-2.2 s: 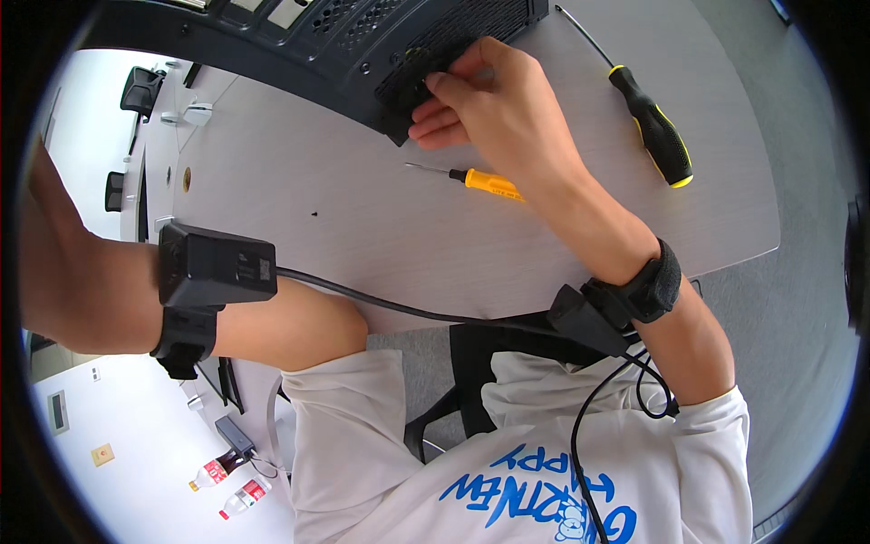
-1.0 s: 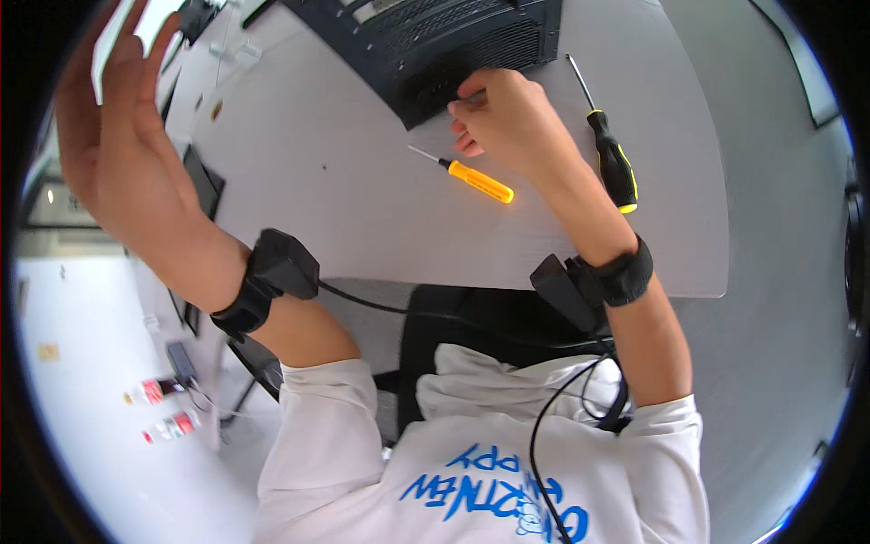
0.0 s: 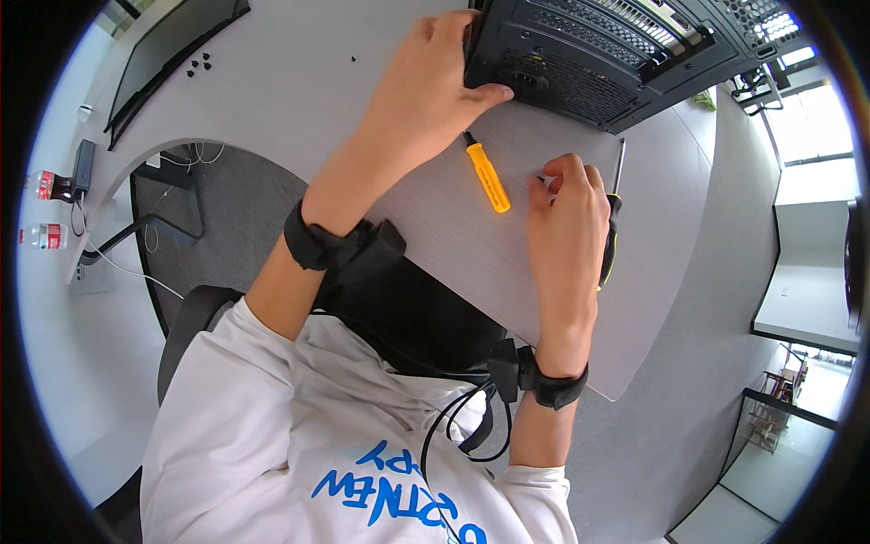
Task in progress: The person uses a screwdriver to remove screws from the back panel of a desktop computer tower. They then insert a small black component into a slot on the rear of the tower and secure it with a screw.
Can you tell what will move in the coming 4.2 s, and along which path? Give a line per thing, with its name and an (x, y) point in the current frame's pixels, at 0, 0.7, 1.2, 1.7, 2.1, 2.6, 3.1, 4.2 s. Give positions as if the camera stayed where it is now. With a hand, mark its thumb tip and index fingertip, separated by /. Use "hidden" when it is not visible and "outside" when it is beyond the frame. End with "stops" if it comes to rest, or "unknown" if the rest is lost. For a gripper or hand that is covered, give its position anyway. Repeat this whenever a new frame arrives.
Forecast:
small black screw: (541, 178) hidden hidden hidden (520, 201) (532, 96) (521, 93) (504, 82)
left hand: (494, 81)/(470, 23) (505, 82)/(479, 29) (501, 81)/(470, 24) (502, 83)/(479, 9) (497, 79)/(471, 21) (503, 81)/(473, 32) (499, 78)/(489, 21) (498, 75)/(501, 30)
right hand: (544, 185)/(553, 175) (551, 177)/(553, 171) (536, 203)/(543, 202) (526, 221)/(537, 227) (525, 204)/(536, 212) (540, 108)/(542, 109) (535, 96)/(533, 96) (511, 81)/(523, 86)

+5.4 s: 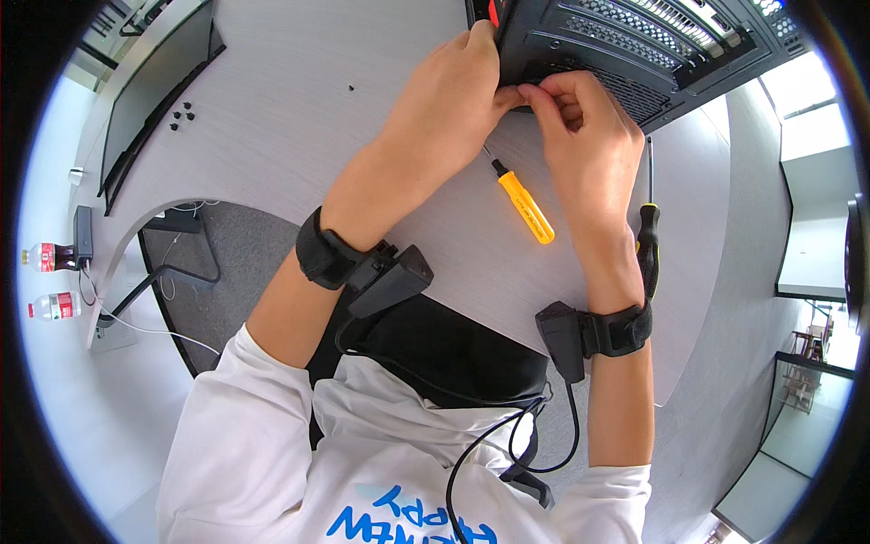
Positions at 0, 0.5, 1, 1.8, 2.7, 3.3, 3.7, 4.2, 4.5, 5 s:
small yellow screwdriver: (517, 192) (517, 192) (517, 192) (517, 192) (517, 192) (517, 192) (517, 192) (517, 192) (517, 192) (528, 213)
left hand: (516, 89)/(491, 54) (507, 88)/(508, 42) (514, 92)/(495, 55) (522, 95)/(496, 54) (520, 92)/(502, 47) (510, 90)/(498, 52) (511, 91)/(496, 58) stops
right hand: (529, 89)/(549, 96) (536, 100)/(540, 100) (536, 104)/(543, 101) (547, 100)/(552, 99) (544, 94)/(554, 97) (544, 95)/(553, 99) (544, 97)/(552, 100) (546, 96)/(549, 93) (538, 114)/(551, 106) (541, 250)/(561, 239)

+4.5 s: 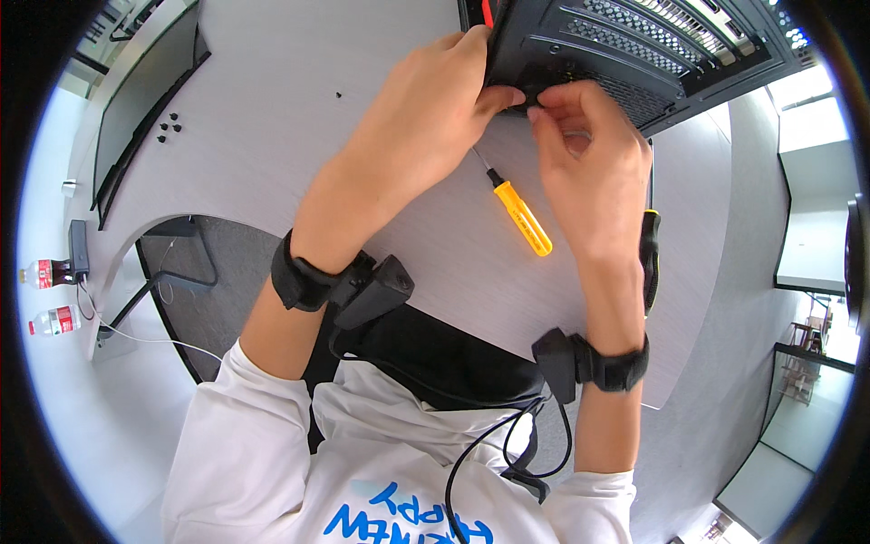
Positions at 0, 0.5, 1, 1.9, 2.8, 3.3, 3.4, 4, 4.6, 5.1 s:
small yellow screwdriver: (513, 203) (525, 223) (564, 207) (558, 192) (569, 185) (555, 189) (546, 189) (545, 188) (516, 186) (539, 186)
right hand: (535, 119)/(549, 111) (539, 260)/(559, 249) (566, 251)/(582, 256) (563, 232)/(576, 238) (575, 228)/(592, 240) (551, 228)/(571, 226) (540, 228)/(563, 214) (529, 213)/(562, 198) (489, 209)/(538, 199) (521, 201)/(551, 191)

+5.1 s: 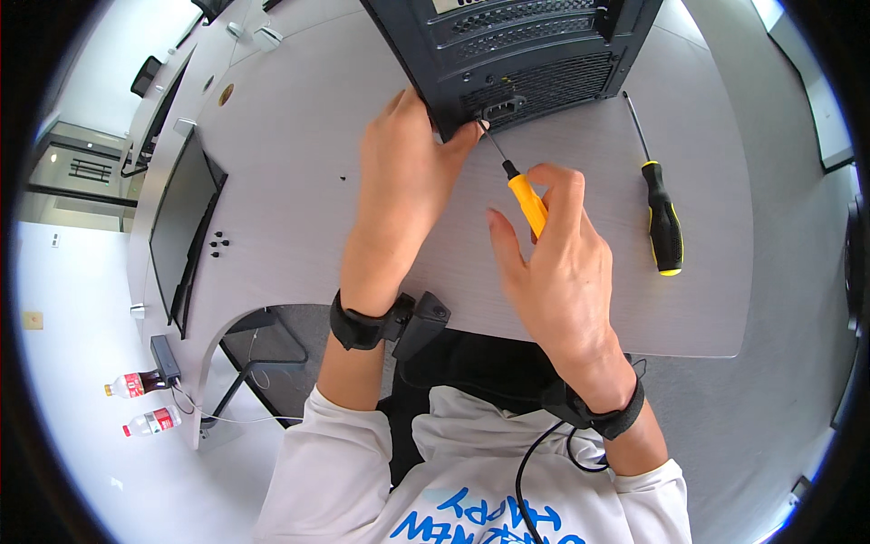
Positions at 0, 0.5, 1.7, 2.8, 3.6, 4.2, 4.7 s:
left hand: (474, 126)/(453, 102) (478, 128)/(451, 90) (481, 124)/(453, 96) (501, 148)/(494, 173) (514, 175)/(525, 194) (506, 175)/(522, 194) (503, 171)/(522, 190)
right hand: (516, 210)/(536, 191) (513, 188)/(536, 201) (507, 191)/(523, 183) (511, 223)/(540, 205) (520, 232)/(549, 254) (516, 235)/(545, 256) (526, 240)/(558, 246)

